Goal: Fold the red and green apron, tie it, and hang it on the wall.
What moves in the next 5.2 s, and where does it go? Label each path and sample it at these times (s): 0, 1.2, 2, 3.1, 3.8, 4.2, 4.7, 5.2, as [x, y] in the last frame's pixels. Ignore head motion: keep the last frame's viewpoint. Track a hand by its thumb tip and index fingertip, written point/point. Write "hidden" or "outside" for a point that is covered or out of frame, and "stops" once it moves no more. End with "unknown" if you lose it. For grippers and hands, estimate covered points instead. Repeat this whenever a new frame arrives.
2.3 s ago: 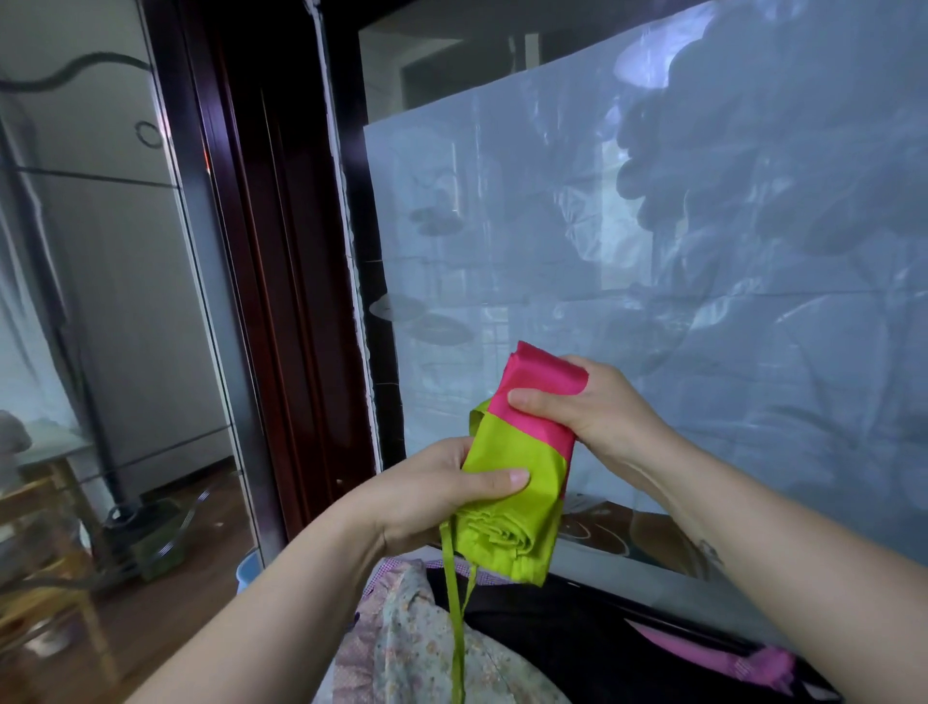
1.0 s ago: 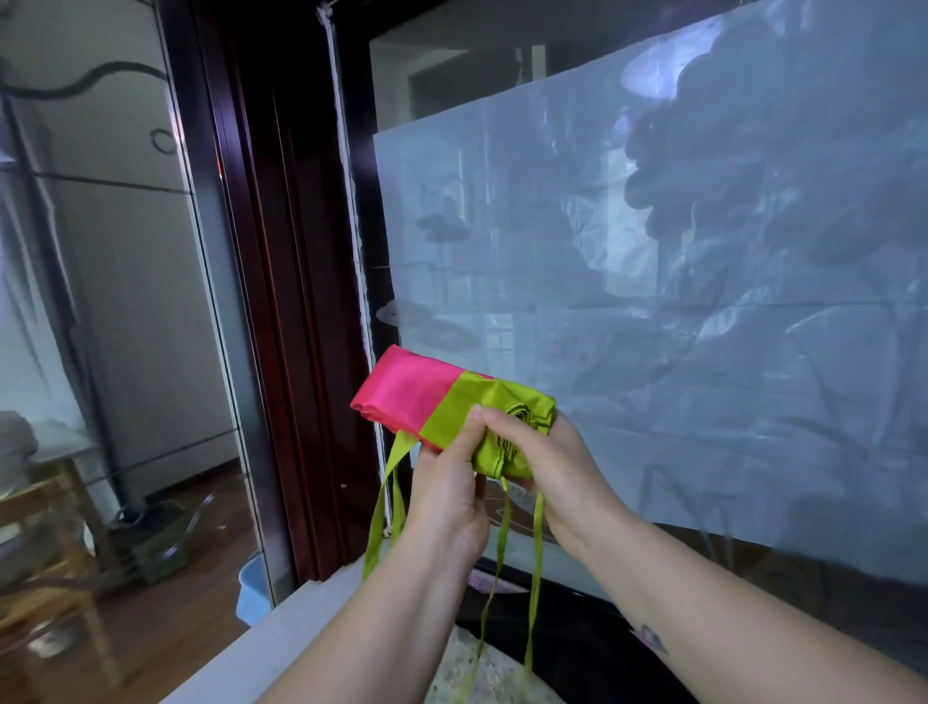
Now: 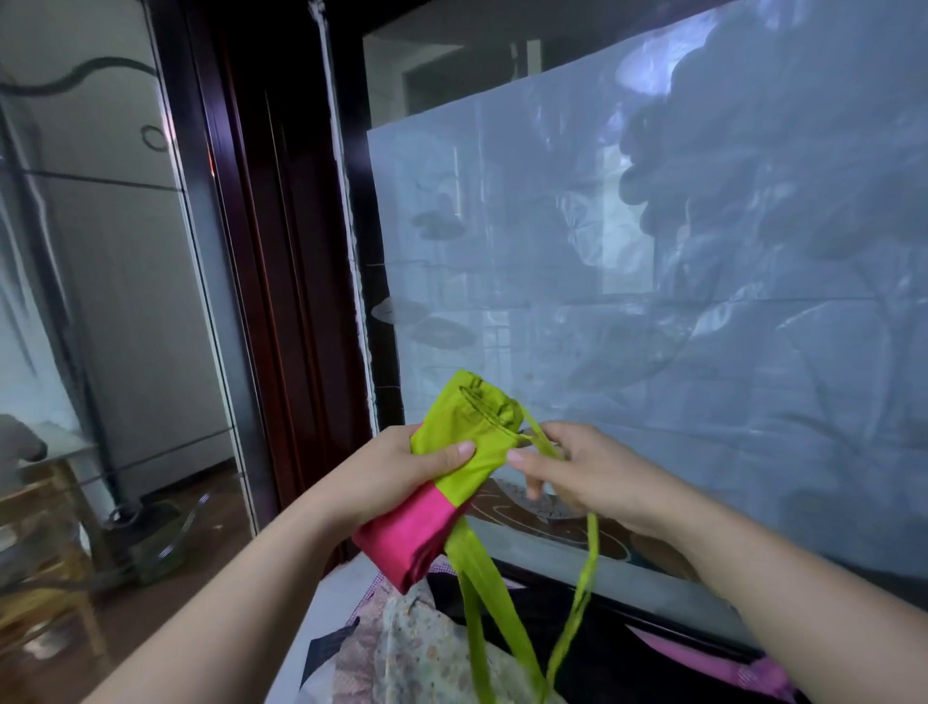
pink-red and green apron: [442, 482] [428, 466] [483, 519] [447, 468] [514, 421] [468, 560] [487, 540] [489, 528]
left hand: [478, 450]/[479, 462] [440, 395]/[454, 407] [493, 446]/[518, 464] [439, 399]/[464, 429] [383, 385]/[471, 402] [476, 469]/[489, 543] [445, 418]/[468, 439] [497, 527]/[495, 457]
right hand: [496, 455]/[509, 467] [468, 538]/[489, 543] [515, 417]/[518, 452] [508, 484]/[489, 482] [550, 442]/[538, 429] [512, 537]/[494, 517] [529, 525]/[536, 529] [527, 513]/[532, 519]

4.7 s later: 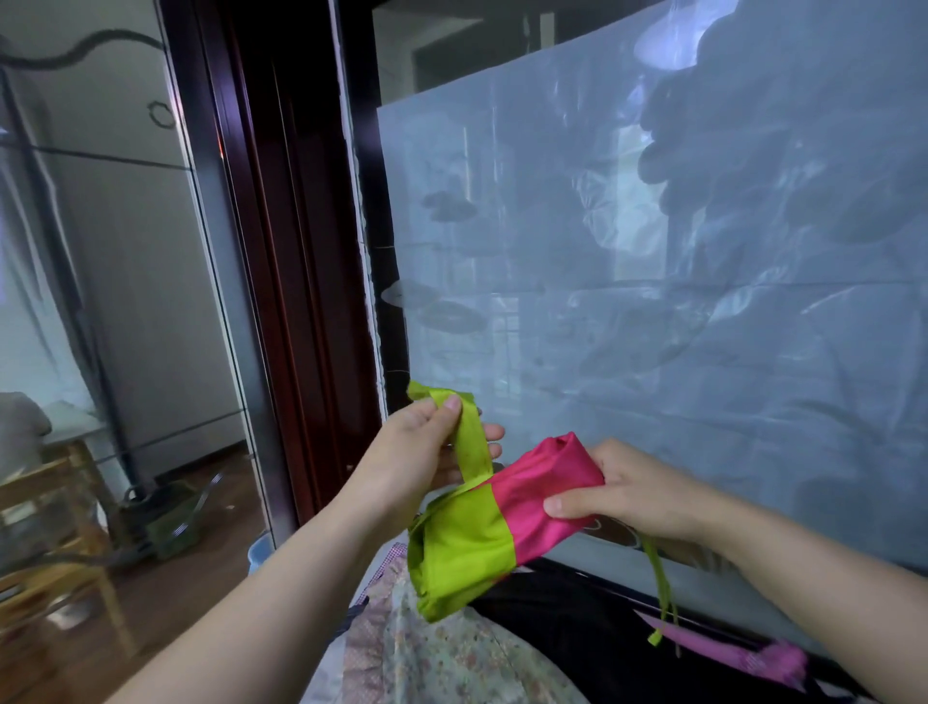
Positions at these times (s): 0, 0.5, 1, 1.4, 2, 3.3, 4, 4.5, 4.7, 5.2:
pink-red and green apron: [500, 523] [503, 511] [488, 482] [545, 536] [555, 497] [536, 494] [537, 503] [529, 498] [525, 496] [519, 478]
left hand: [458, 399]/[481, 422] [511, 510]/[509, 440] [506, 493]/[464, 450] [537, 554]/[523, 482] [533, 512]/[545, 424] [541, 496]/[509, 417] [550, 499]/[497, 413] [574, 510]/[513, 454] [568, 498]/[512, 452] [547, 484]/[517, 457]
right hand: [544, 509]/[551, 513] [543, 496]/[547, 503] [509, 517]/[525, 514] [520, 477]/[544, 494] [532, 495]/[544, 489] [534, 489]/[555, 477] [535, 478]/[552, 479] [539, 475]/[534, 479] [522, 470]/[517, 472] [532, 439]/[528, 440]

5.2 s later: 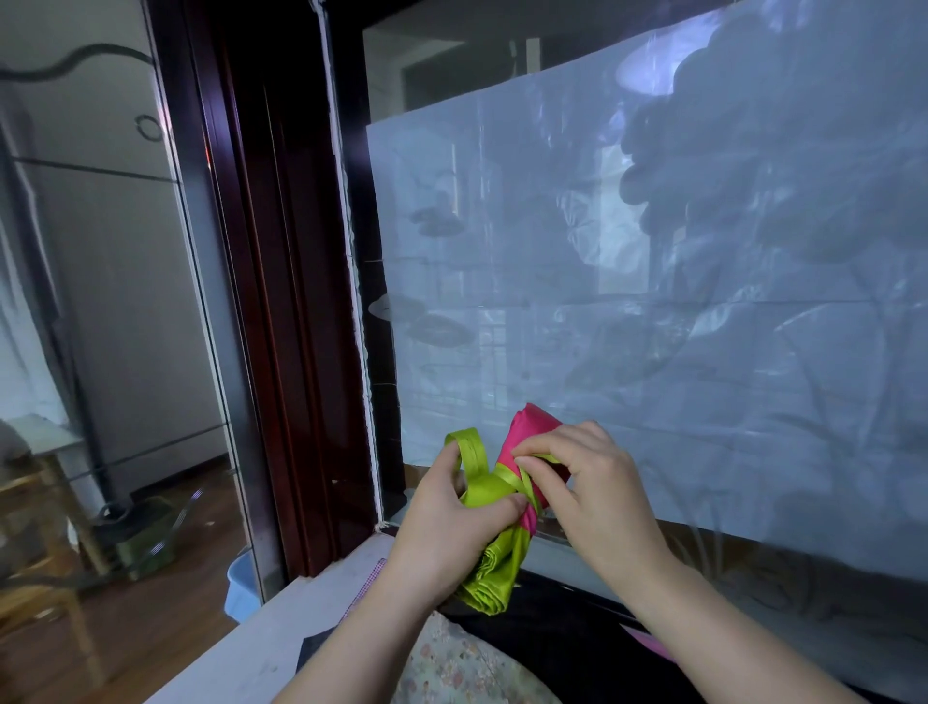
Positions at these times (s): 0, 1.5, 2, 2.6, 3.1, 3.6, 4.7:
pink-red and green apron: [505, 494] [481, 474] [468, 469] [466, 462] [475, 455] [468, 433] [463, 419]
left hand: [532, 500]/[503, 473] [505, 475]/[478, 448] [490, 477]/[470, 462] [477, 469]/[452, 414] [489, 459]/[458, 387] [474, 442]/[430, 374] [470, 431]/[433, 379]
right hand: [517, 455]/[513, 456] [496, 472]/[488, 459] [484, 513]/[477, 477] [489, 445]/[472, 438] [475, 445]/[502, 462] [467, 439]/[477, 449] [486, 439]/[507, 466]

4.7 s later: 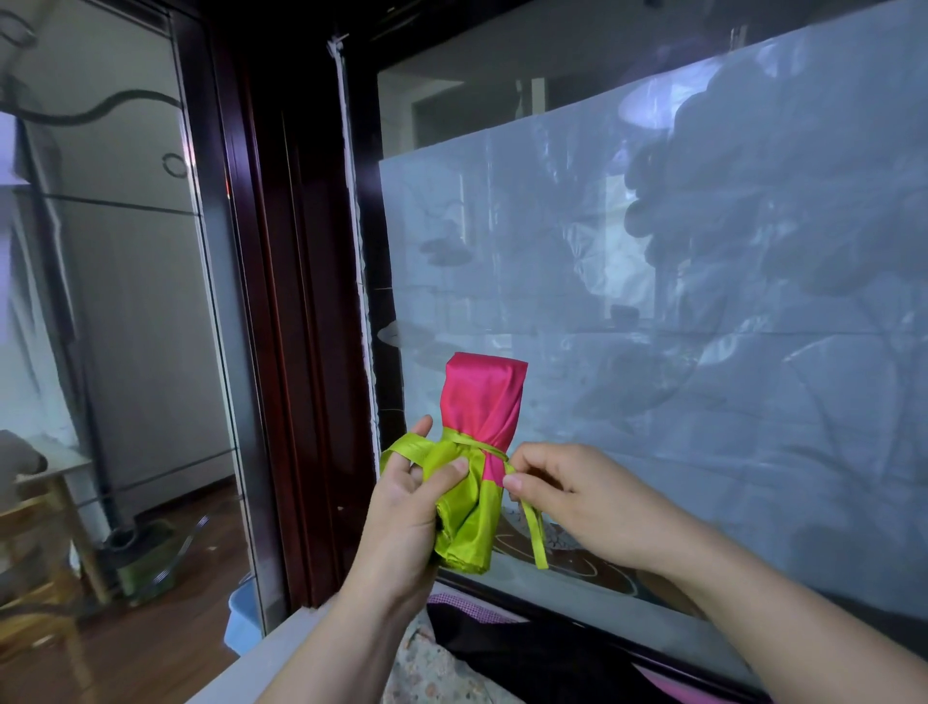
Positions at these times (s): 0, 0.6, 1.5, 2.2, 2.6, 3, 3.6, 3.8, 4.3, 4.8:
pink-red and green apron: [473, 453] [505, 464] [597, 519] [810, 699] hidden hidden hidden hidden hidden hidden
left hand: [480, 465]/[443, 412] [486, 455]/[466, 400] [558, 305]/[564, 309] outside unknown
right hand: [496, 473]/[516, 501] [486, 475]/[484, 459] [588, 523]/[592, 517] [860, 384]/[874, 344] unknown

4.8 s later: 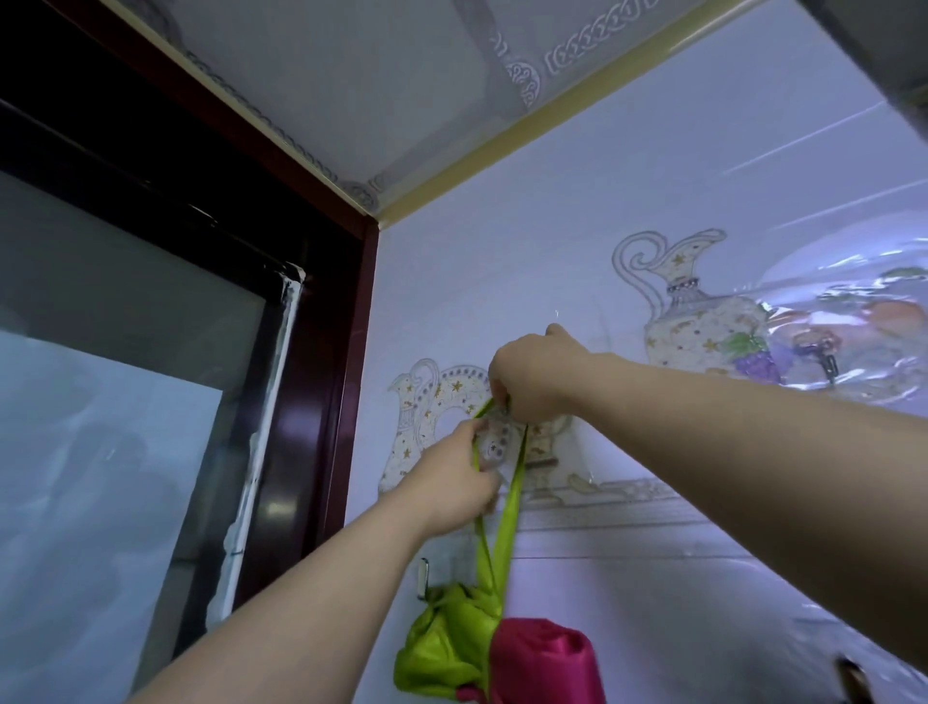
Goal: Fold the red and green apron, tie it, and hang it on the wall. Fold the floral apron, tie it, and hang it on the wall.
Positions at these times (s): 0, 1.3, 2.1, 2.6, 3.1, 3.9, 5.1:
pink-red and green apron: [496, 646] [432, 673] hidden hidden hidden hidden hidden
left hand: [492, 464]/[490, 408] outside/[413, 654] unknown
right hand: [513, 391]/[506, 393] outside/[456, 703] unknown

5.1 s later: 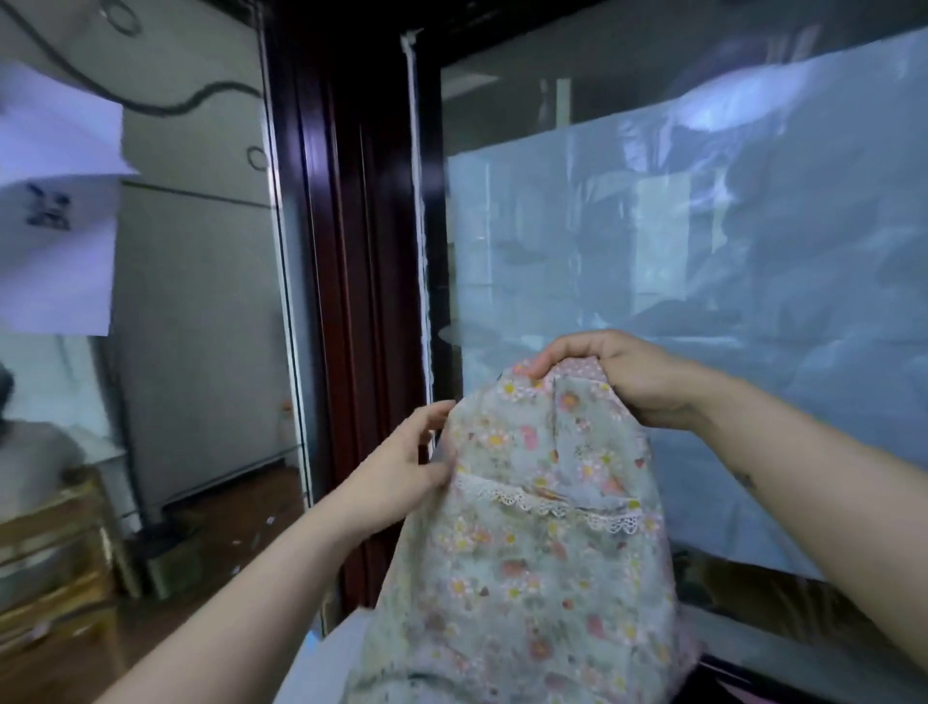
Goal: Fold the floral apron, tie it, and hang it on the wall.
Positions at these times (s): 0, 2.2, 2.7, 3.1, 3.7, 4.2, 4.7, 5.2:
floral apron: [529, 544] [649, 597] [606, 574] [639, 610] [583, 540] outside outside outside
left hand: [461, 456]/[471, 405] [533, 544]/[525, 566] [488, 438]/[441, 461] [457, 493]/[415, 508] [390, 425]/[392, 413] outside outside outside
right hand: [544, 388]/[535, 391] [673, 393]/[673, 397] [691, 409]/[737, 420] [701, 473]/[699, 494] [683, 384]/[708, 413] outside outside outside

